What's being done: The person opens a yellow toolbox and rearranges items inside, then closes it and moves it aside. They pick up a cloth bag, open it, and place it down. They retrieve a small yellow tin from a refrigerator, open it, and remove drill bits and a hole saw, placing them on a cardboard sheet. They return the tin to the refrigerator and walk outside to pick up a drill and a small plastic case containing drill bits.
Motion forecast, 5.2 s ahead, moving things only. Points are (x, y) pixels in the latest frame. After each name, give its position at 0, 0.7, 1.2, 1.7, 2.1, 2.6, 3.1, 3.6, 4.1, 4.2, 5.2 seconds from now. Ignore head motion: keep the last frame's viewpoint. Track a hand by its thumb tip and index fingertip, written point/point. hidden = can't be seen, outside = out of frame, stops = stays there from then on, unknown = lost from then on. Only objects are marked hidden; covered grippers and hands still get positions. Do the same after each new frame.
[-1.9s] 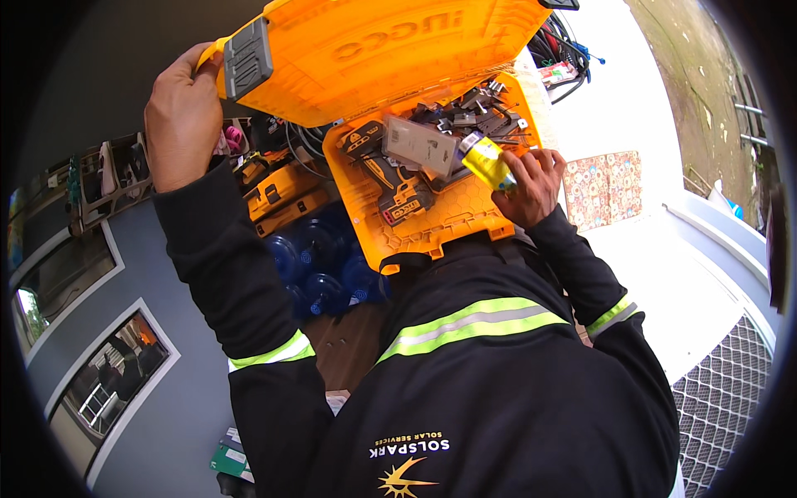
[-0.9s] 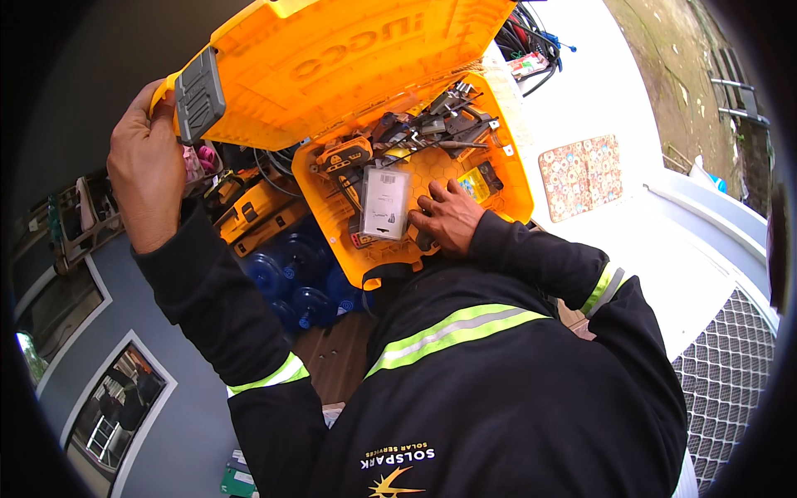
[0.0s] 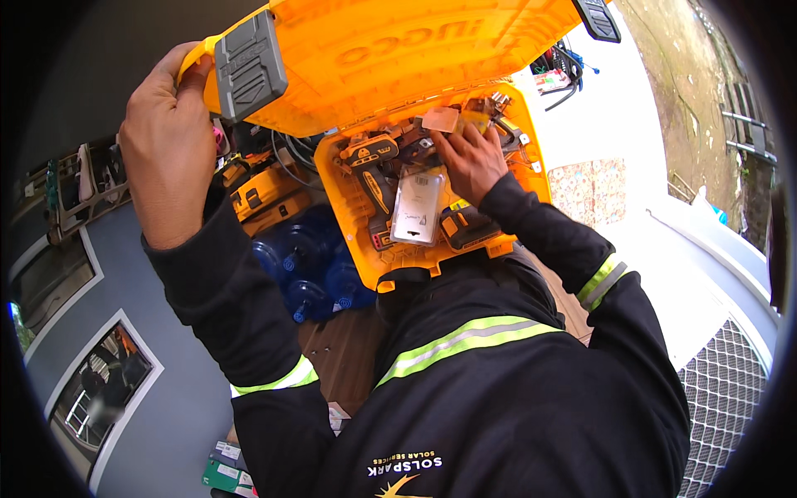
yellow INGCO toolbox: (423, 159) (436, 142) (439, 135) (438, 133) (431, 125) (425, 122) (434, 130) (442, 136) (371, 116) (364, 122) (306, 149)
white blister pack: (417, 208) (406, 215) stops
yellow carded package: hidden hidden (479, 188) (447, 202) stops
black drill battery: (504, 134) (498, 136) (498, 136) (498, 136) (498, 136) (498, 136) (494, 167) (495, 188) (498, 160) (487, 159) (502, 173)
orange and black cordless drill: (375, 184) (375, 184) (375, 184) (375, 184) (375, 184) (375, 184) (375, 184) (375, 184) hidden hidden (373, 205)
left hand: (199, 56)/(198, 51) (190, 85)/(193, 62) (187, 93)/(191, 70) (186, 96)/(195, 71) (183, 102)/(188, 70) (185, 107)/(188, 74) (163, 111)/(164, 76) (160, 123)/(157, 88) (201, 76)/(207, 53) (206, 76)/(211, 52) (212, 88)/(215, 55)
right hand: (451, 160)/(438, 132) (435, 184)/(428, 142) (428, 222)/(435, 182) (436, 156)/(434, 125) (450, 220)/(440, 192) (458, 190)/(449, 169) (480, 196)/(502, 158) (492, 216)/(517, 188) (491, 160)/(519, 163) (467, 168)/(487, 152) (359, 182)/(340, 165)

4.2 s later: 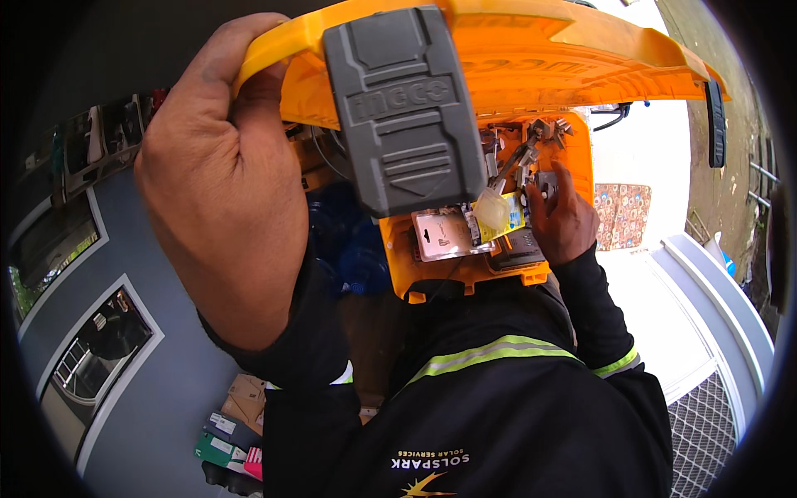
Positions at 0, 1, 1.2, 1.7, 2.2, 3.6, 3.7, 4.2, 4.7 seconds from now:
yellow INGCO toolbox: (479, 168) (406, 190) (448, 210) (523, 242) (529, 234) (486, 197) (483, 194) (490, 190) (486, 188)
white blister pack: (448, 233) (448, 233) (476, 260) (496, 274) (496, 274) hidden hidden hidden hidden
black drill battery: (545, 189) (554, 203) (554, 203) (554, 203) (554, 203) hidden hidden hidden hidden
left hand: (265, 52)/(275, 17) (273, 73)/(283, 23) (279, 110)/(290, 53) (293, 218)/(301, 159) (291, 225)/(301, 162) (420, 300)/(379, 256) (432, 288)/(375, 246) (454, 284)/(421, 254) (460, 274)/(424, 248)
right hand: (524, 193)/(545, 179) (411, 188)/(395, 168) (451, 191)/(444, 176) (443, 318)/(418, 282) (466, 329)/(449, 331) (540, 264)/(547, 269) (541, 264)/(558, 252) (551, 265)/(582, 214) (545, 260)/(585, 216)

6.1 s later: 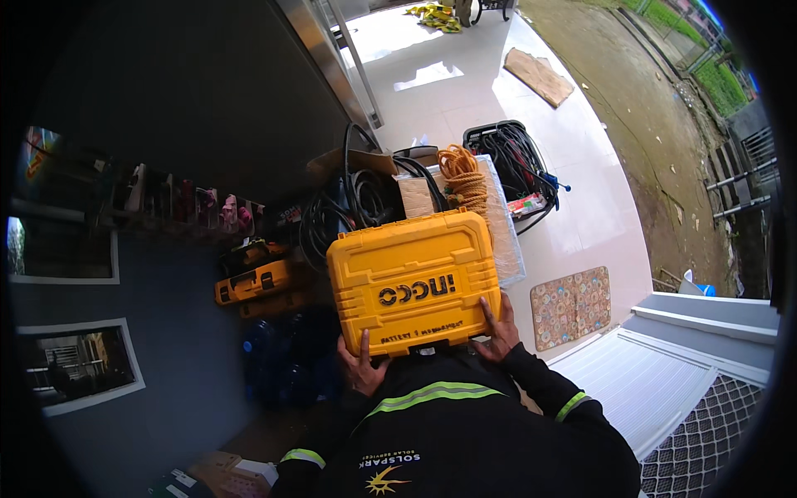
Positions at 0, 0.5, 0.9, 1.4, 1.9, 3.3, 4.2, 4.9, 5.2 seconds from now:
yellow INGCO toolbox: (413, 284) (419, 275) (356, 274) (233, 291) (258, 306) (236, 303) stops
olive cloth bag: hidden hidden hidden hidden hidden hidden (445, 293) (431, 289) (424, 288)
left hand: (383, 355)/(363, 332) (373, 297)/(375, 289) (319, 313)/(327, 291) (224, 324)/(229, 311) (249, 331)/(254, 324) (247, 315)/(231, 311) (311, 298)/(305, 287) (347, 316)/(336, 305) (386, 330)/(372, 317)
right hand: (474, 337)/(487, 296) (491, 250)/(481, 245) (446, 254)/(456, 232) (279, 265)/(287, 256) (300, 282)/(306, 274) (255, 310)/(268, 294) (342, 358)/(353, 359) (445, 311)/(458, 306) (440, 302)/(454, 297)

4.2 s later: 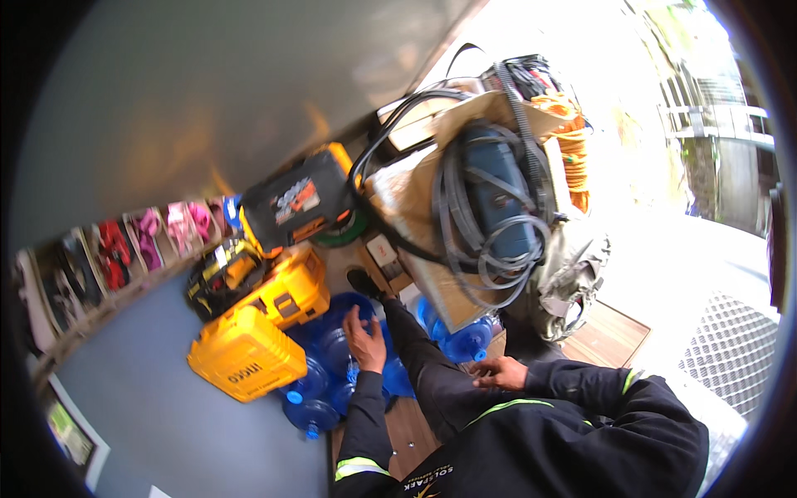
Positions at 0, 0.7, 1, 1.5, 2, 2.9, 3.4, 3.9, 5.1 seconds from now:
olive cloth bag: (567, 276) (540, 272) (522, 269) (537, 264) (543, 265) (549, 276) (514, 281) (505, 286) (545, 277)
left hand: (373, 320)/(357, 309) (468, 337)/(448, 330) (519, 335)/(500, 327) (537, 306)/(531, 279) (520, 269)/(520, 261) (545, 297)/(540, 287) (508, 224)/(486, 218) (492, 223)/(479, 224) (542, 280)/(529, 268)
right hand: (474, 383)/(473, 374) (549, 288)/(545, 276) (535, 279)/(531, 265) (555, 276)/(552, 273) (546, 291)/(540, 282) (548, 300)/(540, 301) (587, 277)/(582, 275) (591, 303)/(589, 304) (545, 264)/(545, 248)

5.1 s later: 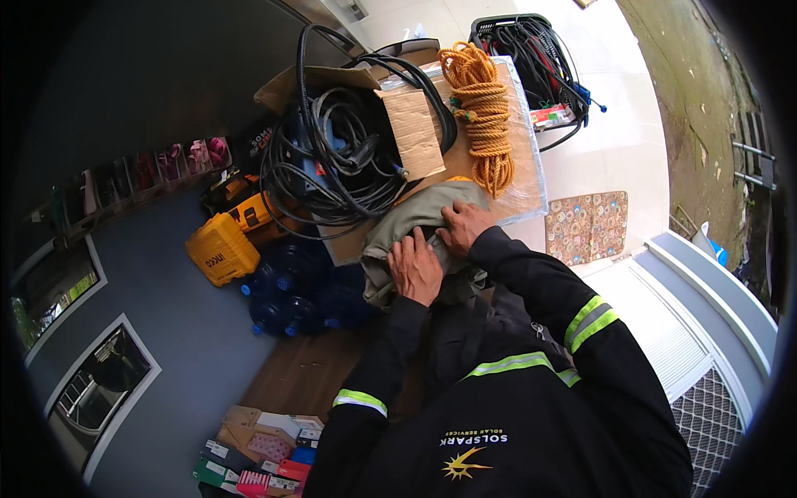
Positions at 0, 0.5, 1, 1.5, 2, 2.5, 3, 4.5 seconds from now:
olive cloth bag: (423, 243) (425, 240) (436, 231) (437, 223) (433, 227) (429, 232) (433, 230) (437, 241)
left hand: (428, 247)/(415, 228) (434, 220)/(430, 217) (447, 246)/(441, 242) (427, 238)/(419, 230) (430, 230)/(422, 224) (436, 236)/(429, 231) (440, 238)/(434, 234) (439, 266)/(426, 241)
right hand: (440, 231)/(448, 214) (441, 217)/(448, 214) (456, 244)/(465, 243) (444, 229)/(450, 224) (444, 215)/(451, 214) (449, 217)/(455, 216) (455, 229)/(460, 222) (474, 241)/(482, 238)

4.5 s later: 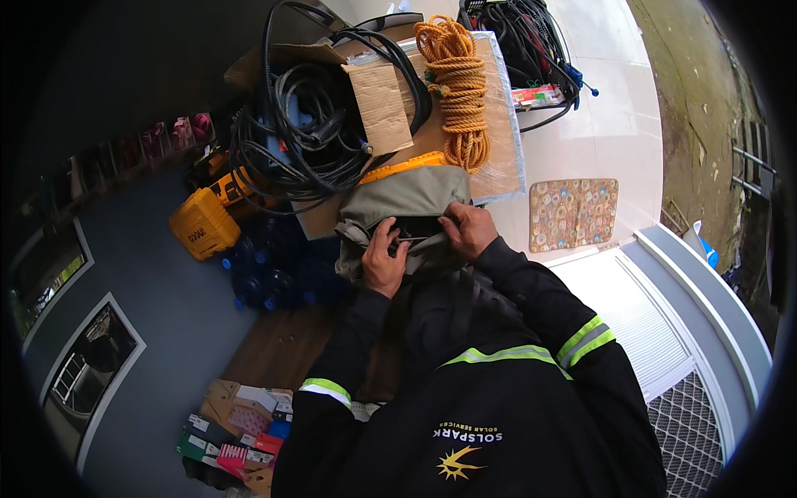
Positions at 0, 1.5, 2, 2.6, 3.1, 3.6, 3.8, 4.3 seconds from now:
left hand: (405, 244)/(392, 218) (415, 210)/(415, 206) (403, 201)/(400, 193) (392, 192)/(390, 188) (382, 188)/(382, 185) (379, 191)/(380, 188) (381, 191)/(383, 188) (383, 227)/(379, 211)
right hand: (441, 219)/(450, 217) (427, 206)/(436, 203) (412, 200)/(419, 198) (406, 192)/(410, 187) (404, 203)/(404, 193) (398, 213)/(398, 201) (407, 214)/(404, 203) (429, 199)/(432, 191)

